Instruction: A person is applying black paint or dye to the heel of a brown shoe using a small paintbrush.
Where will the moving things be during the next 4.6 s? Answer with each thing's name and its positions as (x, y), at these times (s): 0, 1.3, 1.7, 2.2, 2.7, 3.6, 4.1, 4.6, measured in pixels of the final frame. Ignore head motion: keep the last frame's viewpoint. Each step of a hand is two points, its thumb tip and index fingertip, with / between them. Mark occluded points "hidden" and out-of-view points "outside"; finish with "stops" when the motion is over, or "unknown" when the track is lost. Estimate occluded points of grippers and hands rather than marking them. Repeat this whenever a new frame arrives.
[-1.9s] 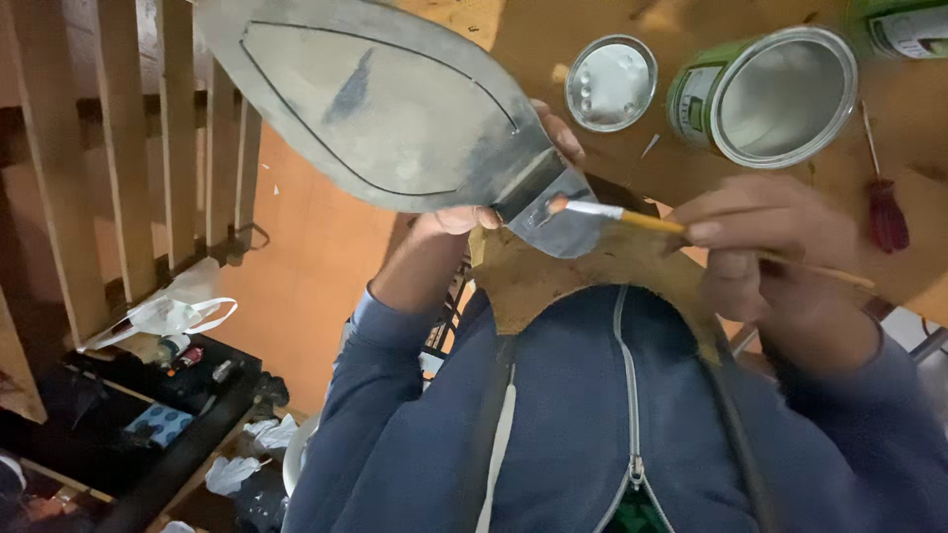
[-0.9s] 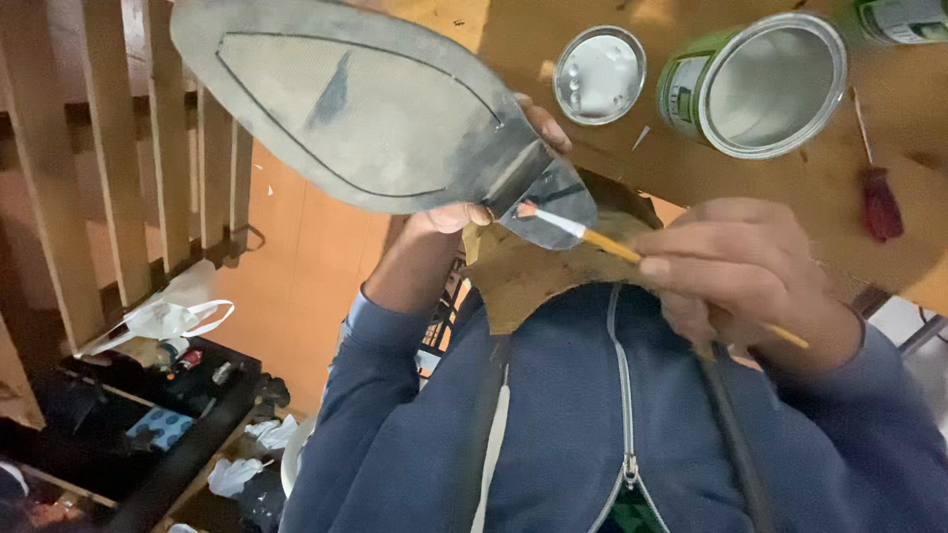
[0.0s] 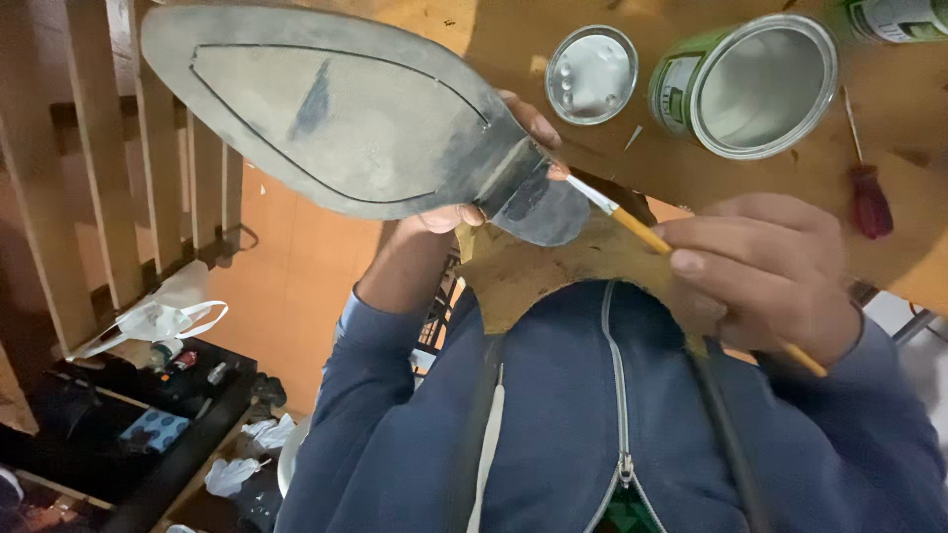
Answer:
pointed heeled boot with gray sole: (373, 126) (388, 124) (401, 123) (396, 119) (384, 115) (384, 113) (377, 110) (358, 122)
small yellow-handled paintbrush: (678, 261) (647, 269) (649, 280) (660, 293) (647, 283) (632, 285) (664, 282) (663, 279)
left hand: (475, 231)/(521, 112) (482, 229)/(546, 128) (510, 220)/(524, 243) (510, 224)/(517, 242) (484, 224)/(530, 147) (478, 216)/(540, 120) (464, 213)/(511, 114) (461, 222)/(496, 101)
right hand: (692, 287)/(687, 265) (665, 292)/(654, 279) (668, 313)/(653, 284) (676, 327)/(666, 295) (665, 315)/(647, 284) (648, 313)/(632, 282) (678, 301)/(663, 281) (678, 324)/(661, 289)

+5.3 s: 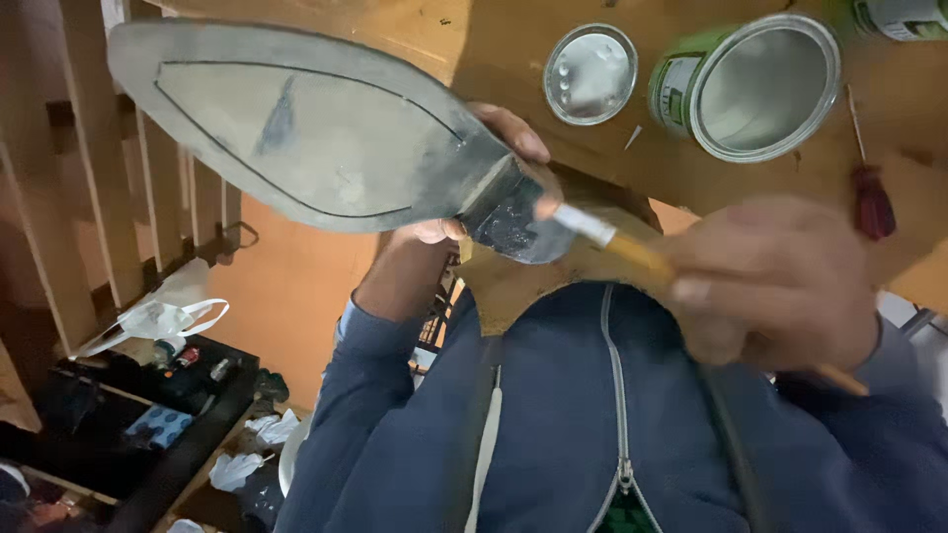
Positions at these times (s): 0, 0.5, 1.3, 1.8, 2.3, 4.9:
pointed heeled boot with gray sole: (344, 141) (357, 141) (360, 140) (362, 140) (364, 124) (484, 101)
small yellow-handled paintbrush: (689, 284) (615, 305) (623, 300) (634, 311) (688, 274) (741, 310)
left hand: (456, 242)/(497, 129) (461, 247)/(527, 152) (460, 240)/(506, 131) (459, 240)/(512, 133) (458, 228)/(490, 116) (486, 199)/(522, 123)
right hand: (702, 309)/(685, 300) (629, 330)/(609, 312) (642, 330)/(614, 304) (640, 328)/(622, 308) (685, 322)/(676, 285) (776, 321)/(759, 318)

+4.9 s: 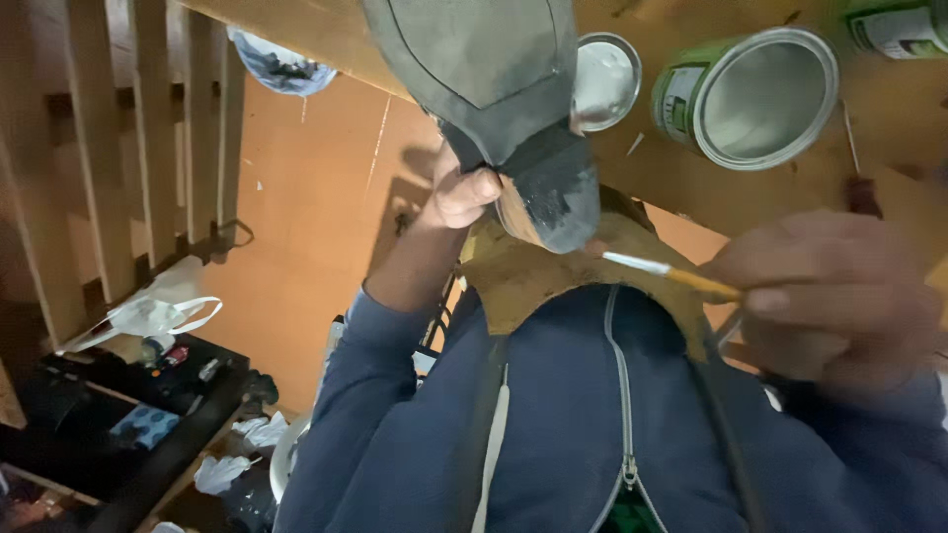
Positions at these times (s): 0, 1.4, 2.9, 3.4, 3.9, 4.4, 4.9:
small yellow-handled paintbrush: (748, 299) (722, 291) (742, 273) (750, 270) (723, 274) (741, 270) (763, 243)
left hand: (495, 187)/(533, 112) (498, 183)/(541, 106) (496, 180)/(527, 139) (505, 179)/(572, 129) (494, 186)/(511, 127) (502, 182)/(563, 113) (495, 187)/(562, 128)
right hand: (783, 309)/(766, 307) (712, 300)/(690, 279) (746, 278)/(722, 270) (759, 278)/(717, 270) (722, 284)/(696, 275) (724, 296)/(712, 276) (767, 262)/(749, 259)

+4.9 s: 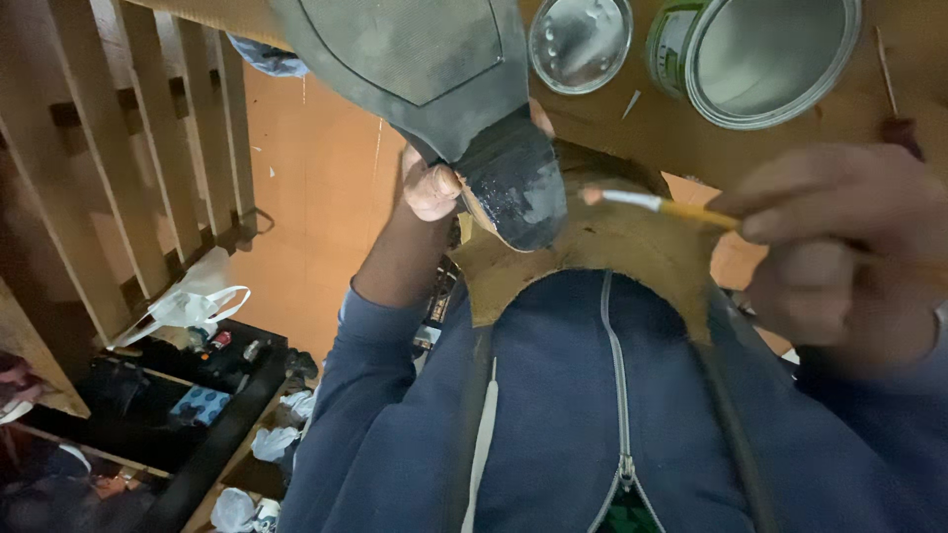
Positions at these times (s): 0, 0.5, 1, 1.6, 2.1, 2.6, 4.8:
small yellow-handled paintbrush: (755, 228) (726, 274) (694, 259) (736, 232) (702, 253) (681, 229) outside
left hand: (450, 186)/(523, 109) (458, 189)/(532, 121) (458, 193)/(529, 119) (457, 189)/(535, 128) (458, 195)/(536, 119) (460, 206)/(539, 119) (462, 198)/(471, 126)
right hand: (758, 251)/(741, 246) (755, 291)/(697, 279) (693, 290)/(663, 272) (749, 296)/(728, 239) (700, 286)/(673, 251) (682, 262)/(668, 245) (911, 114)/outside

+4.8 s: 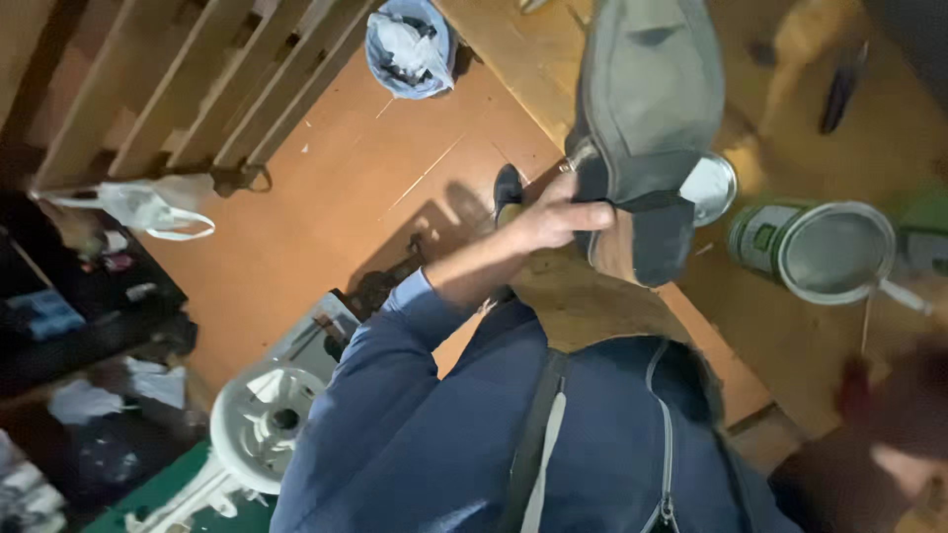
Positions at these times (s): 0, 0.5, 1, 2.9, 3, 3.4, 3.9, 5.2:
pointed heeled boot with gray sole: (644, 141) (654, 98) (508, 135) (518, 185) (520, 188) (522, 196) (531, 195) (541, 189)
small yellow-handled paintbrush: (926, 306) outside outside hidden (779, 413) (803, 355) (812, 361) (797, 357)
left hand: (611, 221)/(640, 182) (632, 210)/(651, 164) (575, 231)/(593, 228) (572, 199)/(604, 160) (562, 190)/(609, 161) (566, 229)/(616, 168) (587, 215)/(623, 166) (603, 208)/(637, 163)
right hand: (848, 360)/(914, 346) (890, 349)/outside outside unknown

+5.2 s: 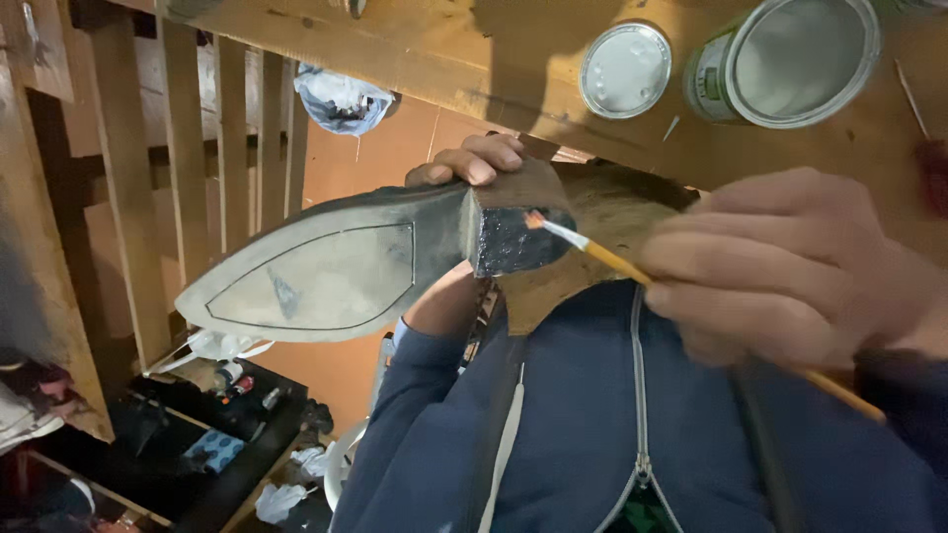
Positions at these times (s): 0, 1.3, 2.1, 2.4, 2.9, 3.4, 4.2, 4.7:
pointed heeled boot with gray sole: (378, 258) (375, 241) (386, 226) (381, 223) (387, 218) (386, 216) (403, 219) (410, 183)
small yellow-handled paintbrush: (689, 303) (699, 302) (712, 311) (680, 319) (724, 307) (654, 319) (658, 272) (679, 228)
left hand: (464, 225)/(446, 180) (448, 252)/(449, 170) (507, 253)/(464, 159) (460, 214)/(458, 157) (516, 249)/(469, 151) (488, 259)/(461, 159) (448, 213)/(485, 168) (489, 242)/(526, 163)
right hand: (678, 328)/(669, 289) (686, 337)/(661, 287) (699, 329)/(672, 300) (679, 332)/(652, 309) (719, 329)/(692, 301) (657, 347)/(626, 310) (657, 279)/(618, 274) (682, 244)/(648, 237)

